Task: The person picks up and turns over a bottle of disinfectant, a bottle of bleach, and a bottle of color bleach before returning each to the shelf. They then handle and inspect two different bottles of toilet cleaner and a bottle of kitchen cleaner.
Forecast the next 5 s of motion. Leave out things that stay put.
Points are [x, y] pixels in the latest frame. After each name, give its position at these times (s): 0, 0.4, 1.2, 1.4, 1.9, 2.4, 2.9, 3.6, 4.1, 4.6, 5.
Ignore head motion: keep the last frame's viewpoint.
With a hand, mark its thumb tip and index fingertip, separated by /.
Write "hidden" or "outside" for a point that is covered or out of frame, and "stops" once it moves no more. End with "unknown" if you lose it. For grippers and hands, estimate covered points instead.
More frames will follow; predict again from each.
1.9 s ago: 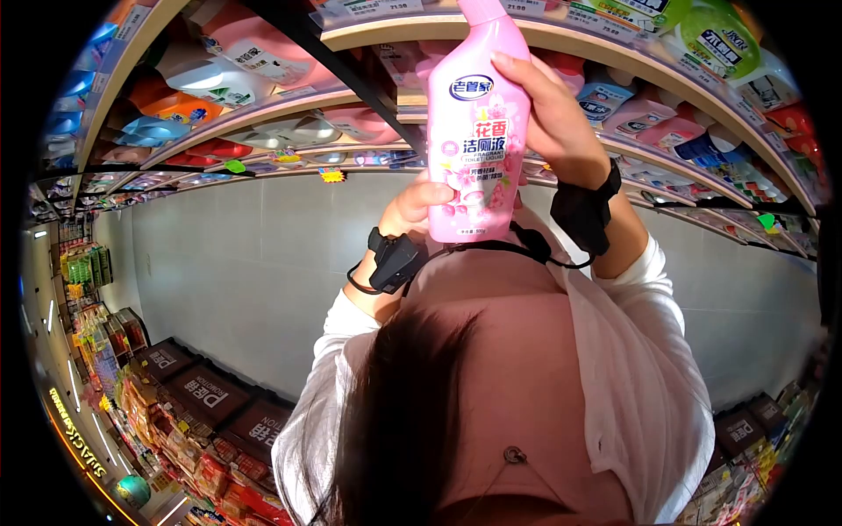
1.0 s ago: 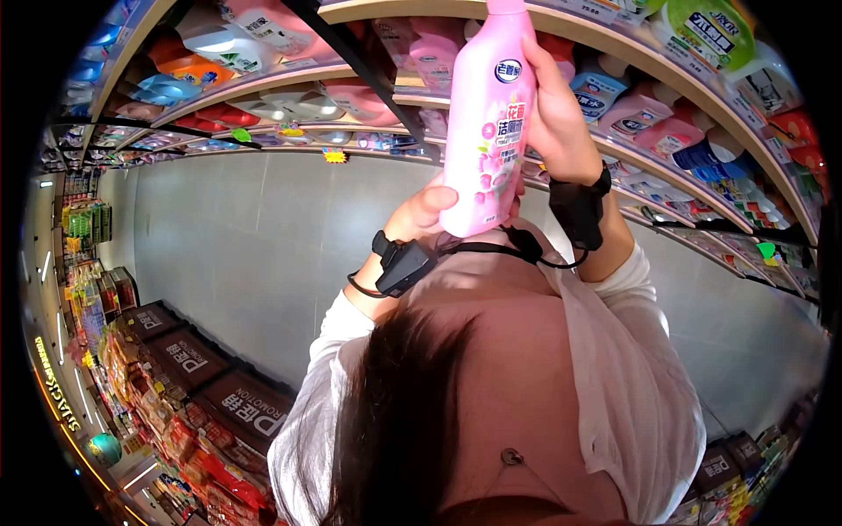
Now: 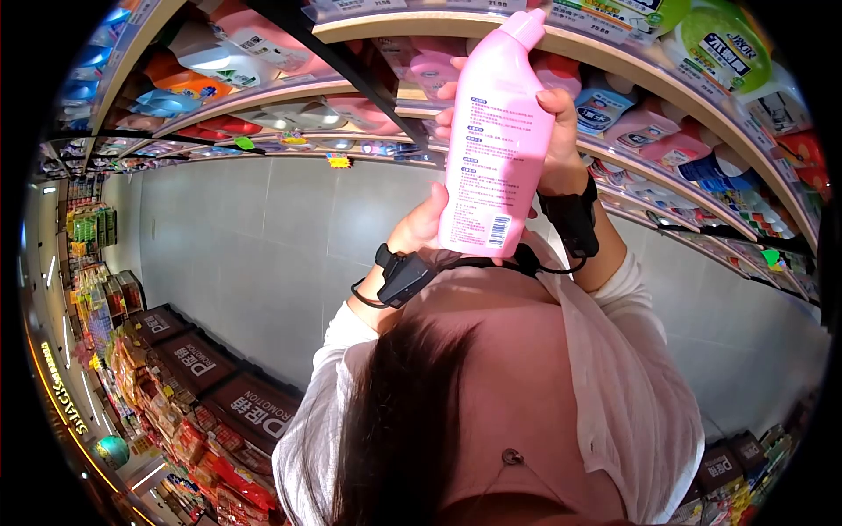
pink toilet cleaner bottle: [497, 142] [497, 115] [468, 147] [445, 147] [393, 79] [390, 68] [390, 58] [380, 55] [413, 73] [428, 78] [423, 85]
left hand: [430, 183]/[521, 182] [490, 198]/[476, 131] [466, 193]/[450, 120] [447, 187]/[439, 125] [392, 101]/[379, 67] [384, 89]/[380, 56] [396, 86]/[375, 59] [404, 90]/[374, 60] [392, 59]/[371, 53] [392, 57]/[392, 55] [393, 54]/[392, 42]
right hand: [550, 88]/[452, 62] [522, 83]/[500, 64] [470, 171]/[430, 116] [442, 174]/[408, 132] [384, 86]/[384, 68] [374, 73]/[385, 59] [376, 62]/[388, 43] [370, 60]/[377, 54] [419, 55]/[436, 28] [428, 46]/[442, 25] [430, 57]/[441, 45]

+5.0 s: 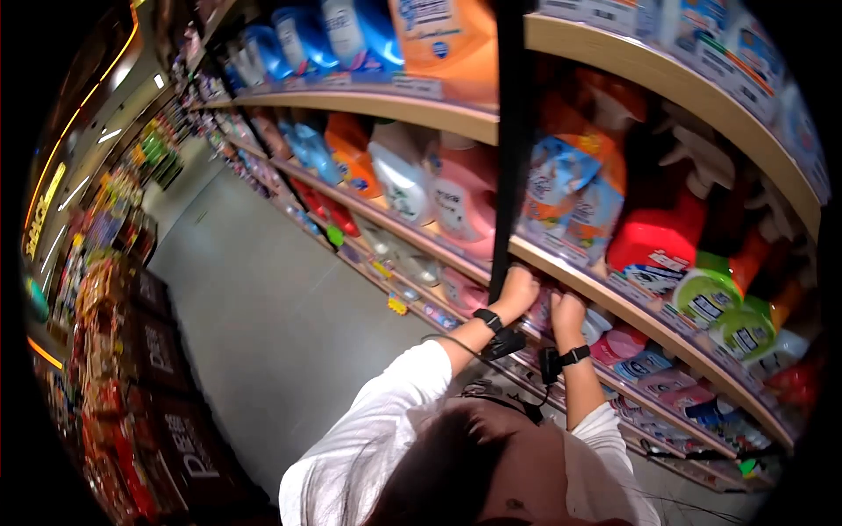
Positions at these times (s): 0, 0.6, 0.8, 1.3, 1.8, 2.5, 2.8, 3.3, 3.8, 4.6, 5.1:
pink toilet cleaner bottle: [539, 310] [543, 303] [543, 303] [544, 301] [557, 306] [547, 304] [547, 304] [547, 304] [547, 304] hidden hidden
orange and blue spray bottle with refill pouch: [576, 178] [576, 178] [576, 178] [576, 178] [576, 178] [576, 178] [577, 175] [582, 172] [585, 174] [558, 306] [526, 334]
left hand: [533, 276]/[536, 265] [534, 275]/[537, 264] [535, 277]/[534, 266] [532, 279]/[525, 275] [541, 293]/[524, 262] [518, 313]/[511, 273] [502, 311]/[502, 278] [548, 255]/[553, 217] [525, 272]/[532, 242] [465, 340]/[517, 300] [460, 374]/[499, 338]
right hand: [554, 291]/[565, 283] [555, 296]/[562, 285] [552, 297]/[562, 285] [555, 295]/[564, 281] [558, 315]/[576, 294] [600, 212]/[634, 186] [580, 170]/[612, 162] [581, 178]/[605, 167] [578, 198]/[613, 171] [583, 316]/[595, 287] [547, 338]/[560, 311]

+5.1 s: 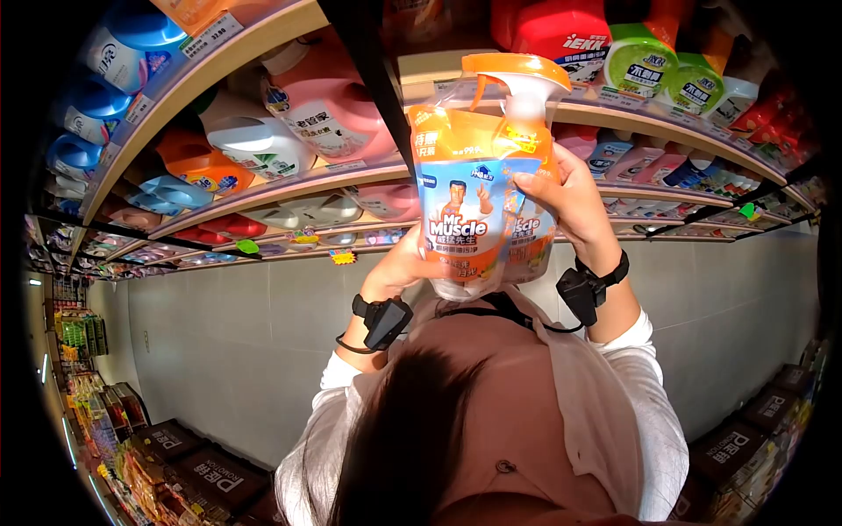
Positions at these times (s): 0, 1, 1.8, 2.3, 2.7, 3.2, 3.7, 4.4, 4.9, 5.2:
orange and blue spray bottle with refill pouch: [484, 191] [482, 207] [485, 176] [491, 187] [495, 182] [487, 195] [491, 183] [532, 178] [564, 181] [569, 175]
left hand: [454, 274]/[462, 212] [437, 207]/[516, 224] [455, 233]/[432, 206] [466, 259]/[441, 205] [474, 266]/[444, 199] [474, 261]/[458, 207] [482, 256]/[466, 205] [488, 224]/[475, 191] [531, 232]/[518, 197] [539, 239]/[523, 197]
right hand: [518, 177]/[510, 143] [544, 177]/[504, 141] [502, 210]/[505, 160] [512, 211]/[507, 168] [518, 215]/[516, 164] [512, 237]/[512, 176] [520, 215]/[521, 157] [533, 208]/[618, 153] [591, 152]/[637, 146] [590, 166]/[651, 143]

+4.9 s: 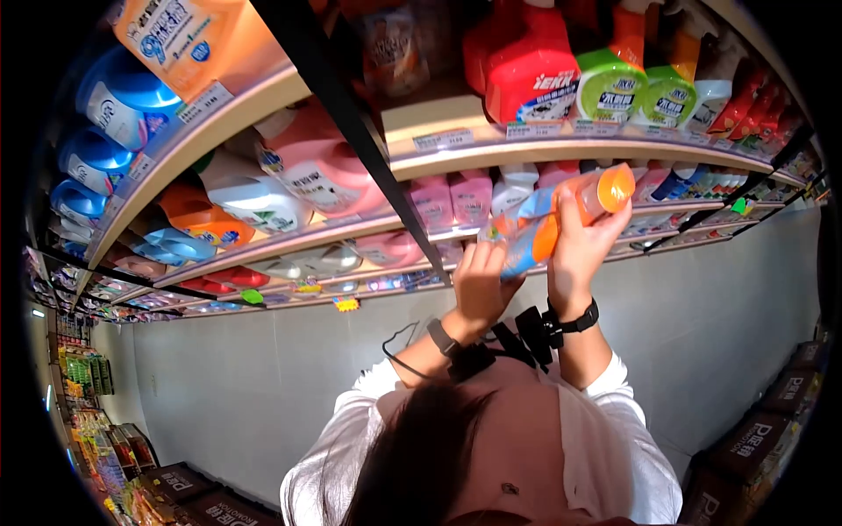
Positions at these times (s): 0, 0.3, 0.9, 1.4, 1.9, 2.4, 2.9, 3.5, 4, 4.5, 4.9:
orange and blue spray bottle with refill pouch: [546, 221] [550, 216] [538, 189] [512, 91] [416, 58] [412, 70] [408, 64] [410, 73] [416, 69] stops
left hand: [520, 273]/[505, 241] [529, 278]/[509, 241] [491, 249]/[496, 231] [483, 175]/[470, 160] [451, 184]/[445, 160] [438, 177]/[443, 164] [439, 174]/[458, 167] [445, 184]/[462, 178] [465, 185]/[477, 181] [492, 194]/[499, 189] [496, 203]/[498, 195]
right hand: [567, 192]/[613, 177] [565, 209]/[623, 175] [561, 216]/[581, 154] [560, 35]/[568, 16] outside [400, 3]/[410, 6] [394, 12]/outside [421, 17]/[423, 13] [459, 67]/[478, 22] [548, 16]/outside [518, 21]/[536, 5]

